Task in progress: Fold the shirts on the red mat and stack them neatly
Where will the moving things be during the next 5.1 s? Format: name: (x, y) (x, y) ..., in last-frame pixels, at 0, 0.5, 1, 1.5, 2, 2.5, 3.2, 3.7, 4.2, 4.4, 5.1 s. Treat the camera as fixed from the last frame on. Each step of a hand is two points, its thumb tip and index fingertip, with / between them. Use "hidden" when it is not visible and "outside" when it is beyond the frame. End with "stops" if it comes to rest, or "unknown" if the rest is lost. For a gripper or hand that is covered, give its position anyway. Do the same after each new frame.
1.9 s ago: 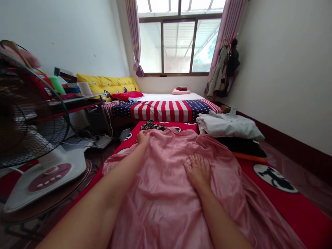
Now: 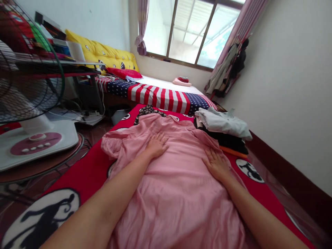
pink long-sleeved shirt: (177, 172) (175, 182) (175, 185) (171, 167) (165, 160) (166, 175) (169, 176) (175, 186) (176, 187) (174, 191) (177, 169)
left hand: (168, 146)/(168, 138) (151, 161)/(153, 150) (154, 159)/(154, 149) (170, 137)/(166, 129) (163, 127)/(167, 125) (154, 149)/(155, 140) (110, 171)/(117, 159) (96, 235)/(106, 210) (72, 223)/(82, 218) (63, 236)/(80, 215) (108, 148)/(104, 147)
right hand: (204, 158)/(207, 149) (237, 191)/(237, 180) (263, 192)/(254, 184) (177, 145)/(178, 138) (183, 137)/(186, 131) (185, 157)/(187, 148) (221, 187)/(218, 175) outside outside outside (159, 195)/(155, 189)

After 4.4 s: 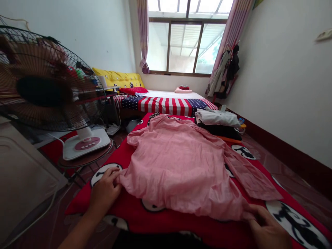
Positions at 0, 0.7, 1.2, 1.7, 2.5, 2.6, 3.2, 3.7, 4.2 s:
pink long-sleeved shirt: (179, 159) (181, 150) (183, 148) (192, 150) (180, 147) (177, 148) (180, 157) (177, 154) (175, 152)
left hand: (119, 180)/(125, 174) (134, 140)/(130, 141) (130, 107)/(130, 106) (183, 153)/(190, 151) (169, 155)/(171, 147) (169, 154)/(172, 147) (154, 143)/(159, 137) (136, 172)/(133, 165) (136, 160)/(138, 164)
right hand: (245, 211)/(245, 208) (170, 165)/(167, 163) (172, 157)/(170, 159) (176, 157)/(173, 157) (179, 146)/(177, 146) (184, 138)/(181, 134) (198, 147)/(203, 140) (197, 113)/(194, 115) (188, 85)/(185, 92)

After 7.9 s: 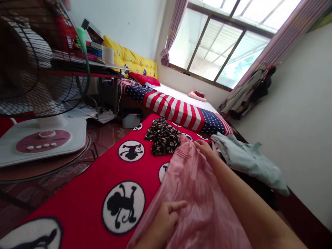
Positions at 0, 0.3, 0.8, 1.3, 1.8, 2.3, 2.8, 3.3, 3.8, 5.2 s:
pink long-sleeved shirt: (200, 201) (196, 206) (197, 214) (193, 239) outside outside (213, 239) (196, 228) (196, 243) (216, 239)
left hand: (178, 220)/(185, 203) (177, 218)/(184, 201) (182, 221)/(187, 207) outside/(168, 242) outside/(167, 240) outside (175, 205)/(182, 181) (192, 227)/(182, 187) (190, 248)/(184, 194) outside/(222, 223)
right hand: (192, 141)/(193, 143) (192, 170)/(187, 160) (178, 168)/(181, 157) (178, 168)/(182, 157) outside outside outside (195, 189)/(197, 177) (191, 189)/(194, 175) (180, 202)/(181, 185)

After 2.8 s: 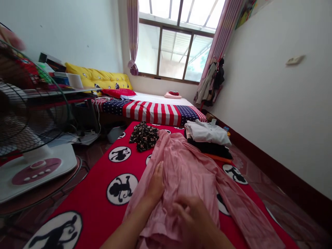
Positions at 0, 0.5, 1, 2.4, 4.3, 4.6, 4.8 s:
pink long-sleeved shirt: (184, 183) (179, 187) (179, 194) (186, 183) (171, 195) (173, 201) (174, 202)
left hand: (161, 177)/(163, 161) (175, 186)/(165, 165) (174, 197)/(166, 169) (180, 181)/(183, 169) (151, 171)/(154, 164) (154, 171)/(156, 166) (147, 165)/(153, 163)
right hand: (174, 206)/(171, 209) (175, 164)/(176, 156) (170, 164)/(172, 154) (165, 175)/(164, 165) (201, 190)/(201, 181) outside/(225, 239) outside/(215, 242)

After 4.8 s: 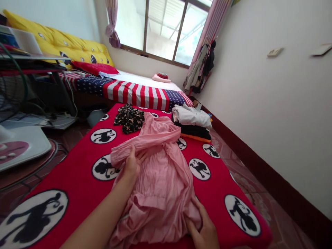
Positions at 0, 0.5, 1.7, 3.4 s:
pink long-sleeved shirt: (160, 174) (154, 167) (152, 162) (152, 167)
left hand: (134, 145)/(140, 143) (149, 94)/(156, 99) (156, 167)/(158, 155) unknown
right hand: (188, 218)/(191, 198) (184, 209)/(185, 192) (145, 196)/(140, 179) (156, 201)/(151, 197)

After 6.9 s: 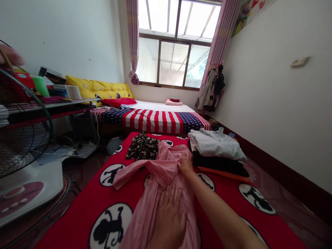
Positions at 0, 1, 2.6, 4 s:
pink long-sleeved shirt: (167, 190) (161, 197) (167, 198) (169, 200)
left hand: (182, 211)/(182, 189) (131, 167)/(134, 167) (173, 212)/(182, 207) (166, 215)/(166, 193)
right hand: (179, 161)/(181, 153) (158, 177)/(169, 164) (169, 174)/(171, 162) (175, 170)/(176, 178)

